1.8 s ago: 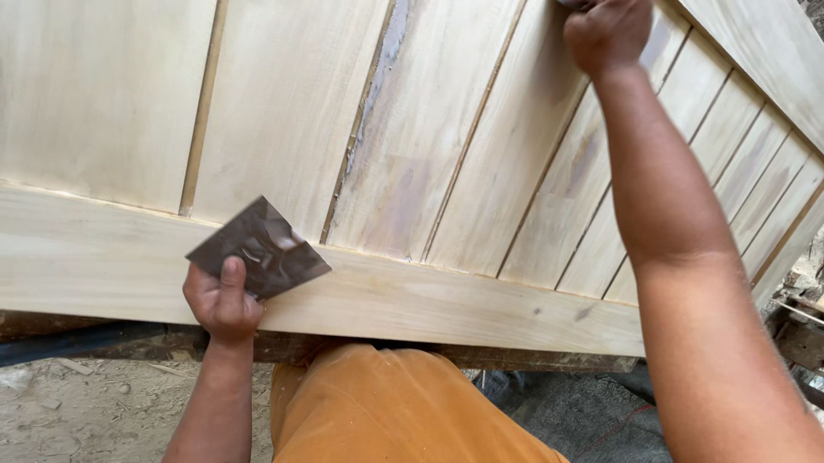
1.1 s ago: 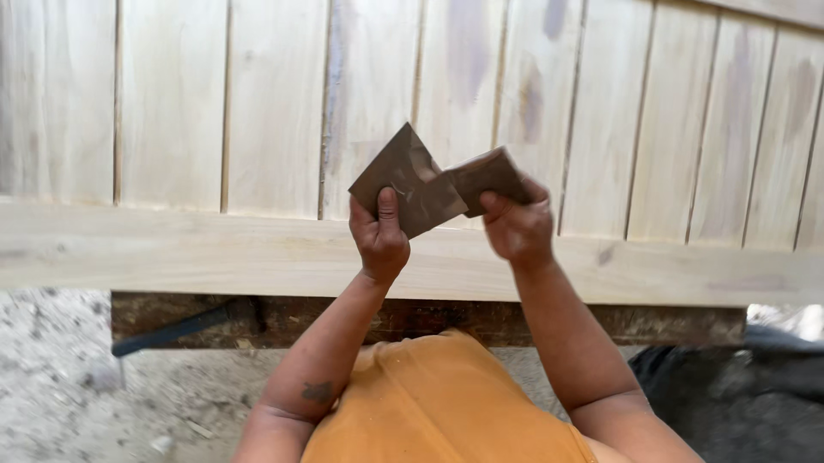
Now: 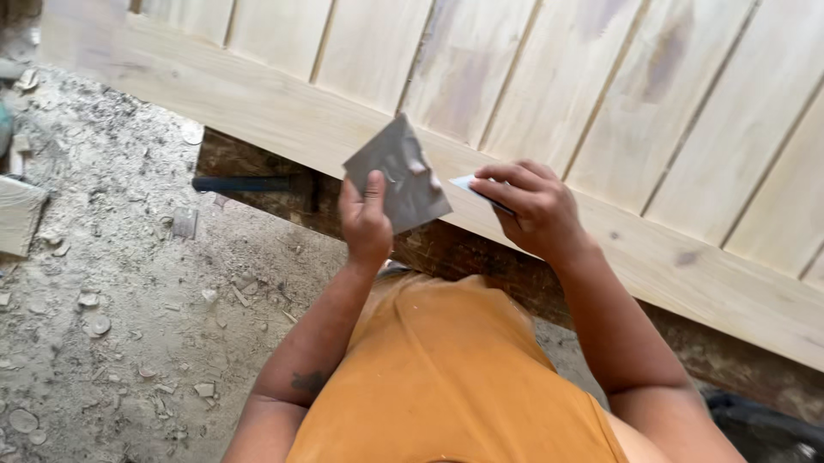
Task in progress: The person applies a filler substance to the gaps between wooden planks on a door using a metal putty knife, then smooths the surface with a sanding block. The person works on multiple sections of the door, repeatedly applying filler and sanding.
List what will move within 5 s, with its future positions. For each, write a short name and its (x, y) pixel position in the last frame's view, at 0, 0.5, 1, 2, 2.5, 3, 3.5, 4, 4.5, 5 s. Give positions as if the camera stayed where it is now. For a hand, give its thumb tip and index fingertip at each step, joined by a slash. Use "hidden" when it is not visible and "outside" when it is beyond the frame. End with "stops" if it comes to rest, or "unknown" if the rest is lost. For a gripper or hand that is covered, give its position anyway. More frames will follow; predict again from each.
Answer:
large square metal putty blade: (399, 175) (412, 154) (377, 146) (377, 143) (376, 141) (435, 121) (442, 112) (363, 64) (357, 103) (355, 100)
small metal putty scraper: (480, 192) (504, 206) (547, 127) (569, 153) (550, 91) (505, 121) (508, 122) (500, 53) (478, 93) (492, 32)
left hand: (375, 176)/(382, 164) (387, 161)/(392, 148) (359, 145)/(368, 138) (361, 142)/(370, 133) (358, 140)/(366, 129) (414, 132)/(417, 117) (427, 113)/(437, 104) (340, 75)/(353, 66) (338, 107)/(349, 95) (334, 104)/(346, 91)
right hand: (482, 202)/(470, 193) (506, 196)/(494, 205) (561, 131)/(546, 125) (574, 183)/(553, 179) (558, 89)/(554, 90) (509, 152)/(502, 132) (514, 115)/(501, 123) (519, 47)/(496, 58) (491, 96)/(476, 93) (510, 30)/(492, 31)

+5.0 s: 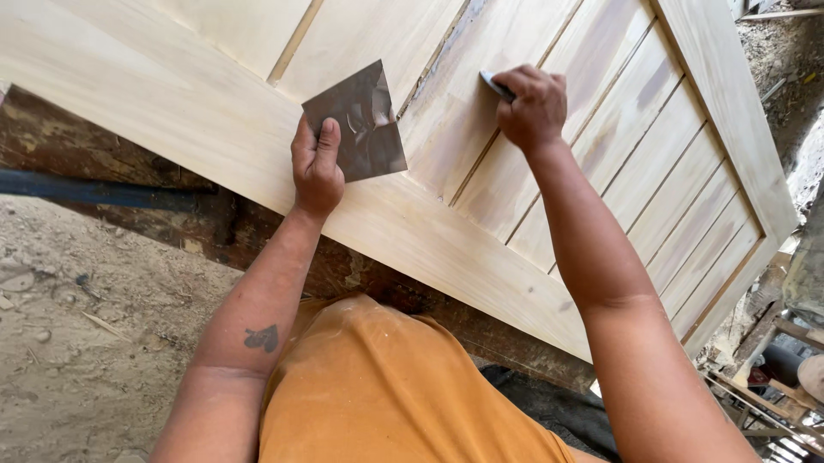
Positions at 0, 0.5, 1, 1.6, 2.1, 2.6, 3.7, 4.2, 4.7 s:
large square metal putty blade: (357, 123) (359, 126) (398, 180) (488, 215) (517, 263) (532, 218) outside outside outside
small metal putty scraper: (497, 86) (517, 90) (449, 174) (495, 262) (527, 295) (536, 237) outside outside (577, 2)
left hand: (330, 122)/(343, 105) (327, 124)/(338, 99) (365, 178)/(376, 156) (461, 218)/(469, 191) (502, 237)/(512, 219) (525, 205)/(534, 168) outside outside outside
right hand: (516, 94)/(497, 85) (526, 93)/(509, 90) (455, 181)/(451, 174) (510, 261)/(507, 242) (554, 236)/(527, 202) (539, 233)/(536, 234) outside outside unknown

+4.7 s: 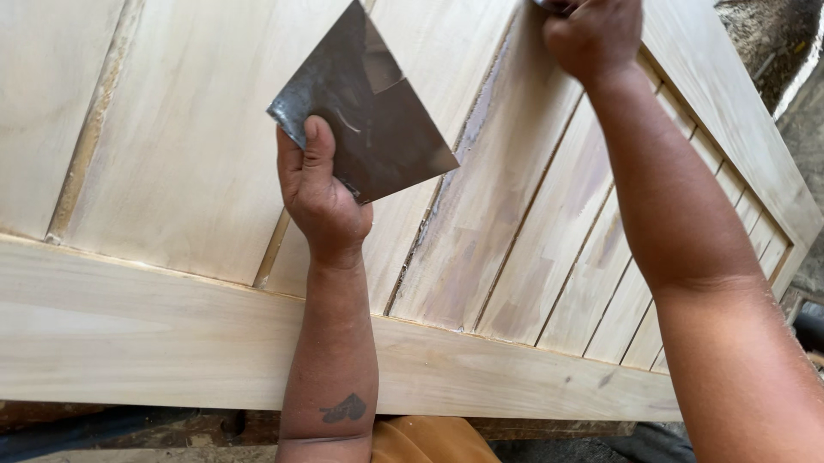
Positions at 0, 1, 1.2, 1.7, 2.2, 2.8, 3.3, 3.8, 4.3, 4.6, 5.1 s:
large square metal putty blade: (362, 108) (544, 397) outside outside (383, 381) (281, 312) (280, 317) (290, 326) (464, 407) outside (589, 457)
small metal putty scraper: (590, 127) (573, 386) (624, 411) (644, 448) (533, 385) (515, 113) (471, 270) (517, 326) (580, 404) (552, 423) outside
left hand: (306, 120)/(323, 93) (525, 419)/(520, 378) (553, 442)/(549, 409) outside (352, 438)/(331, 376) (229, 334)/(247, 304) (230, 341)/(247, 310) (252, 345)/(264, 315) (431, 431)/(431, 390) outside/(534, 457) (573, 462)/(572, 431)

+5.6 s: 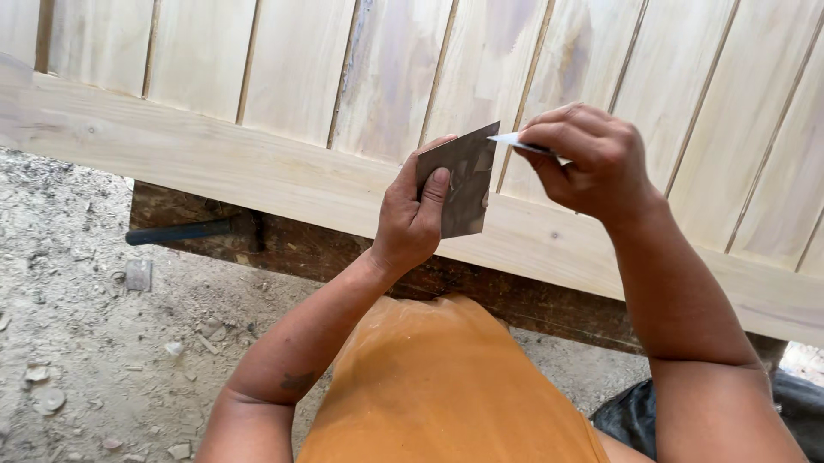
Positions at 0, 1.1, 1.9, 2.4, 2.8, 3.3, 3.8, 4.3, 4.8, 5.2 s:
large square metal putty blade: (458, 181) (390, 135) (430, 178) (309, 130) (313, 151) (310, 146) (340, 169) (384, 252) (462, 384) (572, 454)
small metal putty scraper: (521, 143) (482, 220) (452, 180) (499, 98) (483, 17) (501, 1) (457, 131) (449, 274) (549, 357) (638, 431)
left hand: (441, 171)/(449, 140) (381, 140)/(385, 97) (417, 158)/(434, 135) (275, 121)/(304, 133) (280, 145)/(299, 167) (281, 148)/(301, 146) (308, 178)/(321, 156) (341, 274)/(344, 243) (437, 367)/(448, 351) (550, 425)/(555, 397)
right hand: (516, 142)/(526, 140) (465, 224)/(475, 221) (438, 183)/(445, 182) (491, 108)/(496, 103) (492, 18)/(483, 18) (506, 17)/(499, 17) (461, 132)/(455, 129) (473, 290)/(441, 272) (504, 364)/(484, 317) (709, 420)/(624, 365)

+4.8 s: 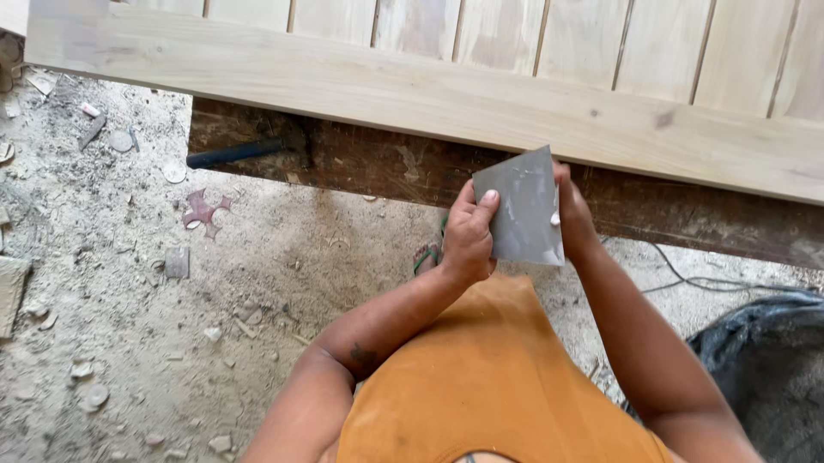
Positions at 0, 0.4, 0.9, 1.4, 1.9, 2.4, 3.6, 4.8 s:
large square metal putty blade: (520, 208) (638, 266) outside outside outside outside outside outside
small metal putty scraper: (602, 179) (702, 235) outside outside outside outside outside outside
left hand: (494, 193)/(503, 181) (613, 234)/(613, 220) outside outside outside outside outside outside
right hand: (560, 175)/(532, 160) (775, 191)/(678, 170) outside outside outside outside outside outside

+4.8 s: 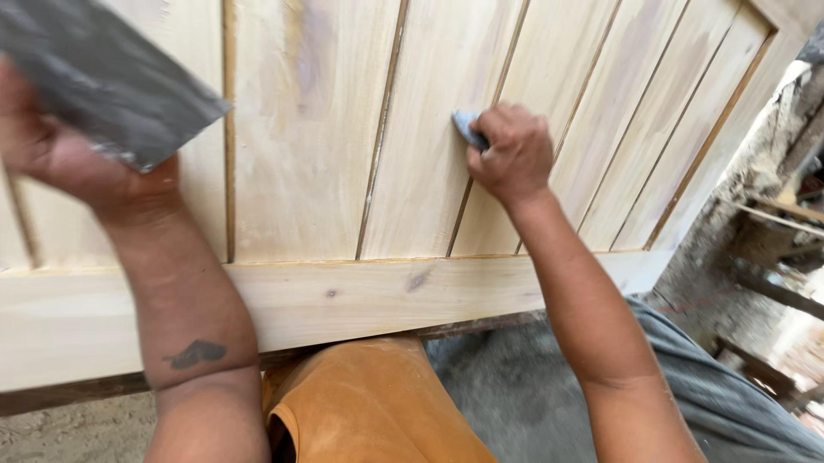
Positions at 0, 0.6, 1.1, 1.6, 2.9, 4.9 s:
large square metal putty blade: (97, 77) (523, 382) outside outside (459, 325) (364, 295)
small metal putty scraper: (470, 130) (551, 359) (600, 460) outside (610, 398) outside
left hand: (27, 74)/(40, 13) (488, 392)/(488, 349) outside/(580, 428) outside (447, 319)/(464, 303) (338, 304)/(362, 287)
right hand: (482, 137)/(482, 139) (532, 364)/(536, 347) (642, 461)/(606, 408) outside (617, 400)/(623, 381) outside

